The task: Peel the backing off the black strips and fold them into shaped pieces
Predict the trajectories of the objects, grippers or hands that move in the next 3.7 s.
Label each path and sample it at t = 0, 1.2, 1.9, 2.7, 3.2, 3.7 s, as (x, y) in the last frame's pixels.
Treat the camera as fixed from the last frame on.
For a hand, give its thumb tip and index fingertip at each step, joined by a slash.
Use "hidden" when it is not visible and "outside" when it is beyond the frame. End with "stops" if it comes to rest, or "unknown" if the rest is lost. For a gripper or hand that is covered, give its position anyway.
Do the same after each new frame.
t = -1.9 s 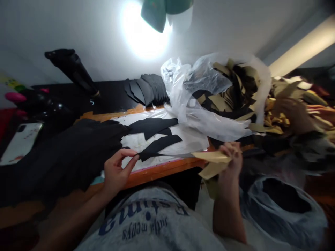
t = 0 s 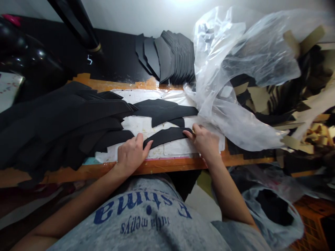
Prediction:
black curved strip: (165, 135) (65, 94) hidden hidden hidden hidden
black curved strip: hidden (243, 87) (211, 152) (178, 192) (124, 154) (175, 185)
black curved strip: (164, 109) (164, 109) (172, 146) (176, 147) stops
bunch of tan backing paper: (195, 130) hidden (228, 177) (191, 198) (211, 182) (199, 192)
left hand: (150, 141)/(141, 143) (92, 121)/(64, 99) (169, 171)/(181, 166) (175, 187)/(183, 187) (119, 129)/(119, 124) (170, 176)/(182, 162)
right hand: (185, 131)/(194, 132) (246, 83)/(246, 88) (225, 150)/(226, 146) (183, 185)/(184, 178) (233, 156)/(231, 164) (187, 178)/(188, 180)

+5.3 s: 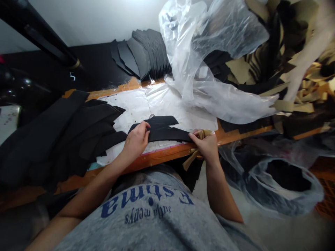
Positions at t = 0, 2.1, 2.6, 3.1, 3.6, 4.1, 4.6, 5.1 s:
black curved strip: hidden hidden (234, 93) (201, 158) (147, 115) (168, 153) (184, 161) (183, 155)
black curved strip: (166, 136) (162, 133) (164, 136) (164, 136) (164, 136) (162, 133) (161, 131) (157, 140)
bunch of tan backing paper: (198, 143) hidden (263, 141) (210, 162) (210, 148) (186, 157) (206, 174) (199, 172)
left hand: (147, 131)/(149, 128) (148, 131)/(150, 120) (174, 158)/(187, 154) (190, 149)/(213, 146) (118, 116)/(113, 115) (164, 152)/(173, 133) (147, 133)/(150, 123) (145, 150)/(156, 148)

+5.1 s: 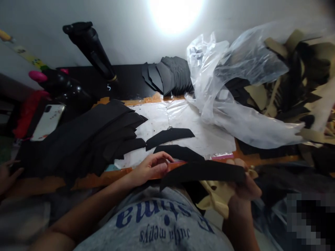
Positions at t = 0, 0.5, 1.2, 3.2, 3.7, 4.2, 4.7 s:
black curved strip: (202, 172) (193, 156) (183, 153) hidden hidden hidden hidden
black curved strip: hidden hidden hidden hidden outside (222, 126) (184, 150)
black curved strip: (170, 135) (170, 135) (170, 135) (170, 135) (173, 136) (181, 151) (181, 150)
bunch of tan backing paper: (220, 194) (214, 188) (214, 172) (281, 123) (297, 129) (237, 177) (236, 198)
left hand: (168, 160)/(175, 159) (163, 155)/(159, 150) (158, 151)/(161, 150) unknown
right hand: (249, 175)/(242, 178) (229, 169)/(224, 172) (205, 163)/(209, 170) (270, 109)/(280, 114) (302, 108)/(307, 101) (229, 157)/(225, 142) (223, 182)/(217, 178)

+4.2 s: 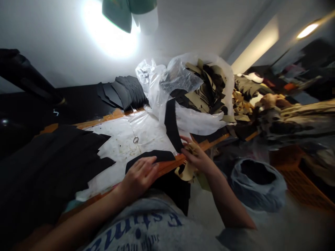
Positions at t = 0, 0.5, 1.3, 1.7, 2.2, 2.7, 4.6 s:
black curved strip: (171, 125) (144, 153) (153, 159) (153, 158) (151, 156) (150, 157) (157, 156)
bunch of tan backing paper: (189, 160) (187, 176) (207, 165) (181, 167) (178, 159) (175, 159) hidden
left hand: (158, 169)/(159, 163) (163, 164)/(170, 160) (131, 167)/(128, 165) (133, 164)/(130, 165) (132, 162)/(129, 166) (131, 163)/(128, 167) (148, 163)/(149, 152)
right hand: (180, 148)/(177, 137) (176, 167)/(174, 166) (218, 146)/(215, 151) (173, 165)/(175, 162) (168, 153)/(174, 158) (167, 154)/(173, 158) (197, 156)/(197, 153)

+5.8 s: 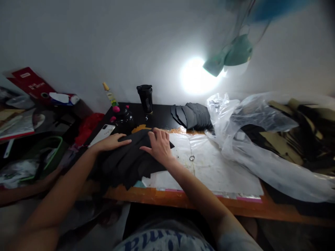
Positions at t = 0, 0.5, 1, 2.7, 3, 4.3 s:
stack of black strips: (137, 153) (142, 151) (145, 148) (197, 159) (210, 161) (223, 164)
left hand: (130, 138)/(126, 135) (134, 148)/(128, 132) (139, 150)/(134, 135) (192, 158)/(188, 150) (200, 169)/(198, 162) (224, 195)/(220, 166)
right hand: (141, 146)/(149, 137) (138, 158)/(150, 154) (142, 151)/(156, 144) (202, 154)/(211, 149) (207, 160)/(217, 152) (221, 173)/(229, 151)

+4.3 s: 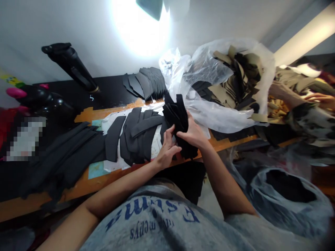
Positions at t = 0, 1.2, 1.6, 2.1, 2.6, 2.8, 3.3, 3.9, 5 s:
stack of black strips: (179, 124) (181, 132) (184, 133) (188, 135) (192, 135) (192, 135) (192, 134) stops
left hand: (179, 150)/(176, 127) (172, 141)/(167, 113) (173, 139)/(168, 113) (173, 144)/(173, 110) (183, 144)/(187, 111) (184, 146)/(187, 117) (188, 118)/(188, 118) (186, 114)/(185, 117) (176, 110)/(178, 113)
right hand: (176, 133)/(183, 110) (189, 146)/(187, 117) (195, 147)/(197, 125) (197, 150)/(204, 126) (196, 149)/(205, 125) (194, 150)/(205, 124) (193, 148)/(210, 121) (193, 146)/(223, 123) (199, 145)/(207, 129)

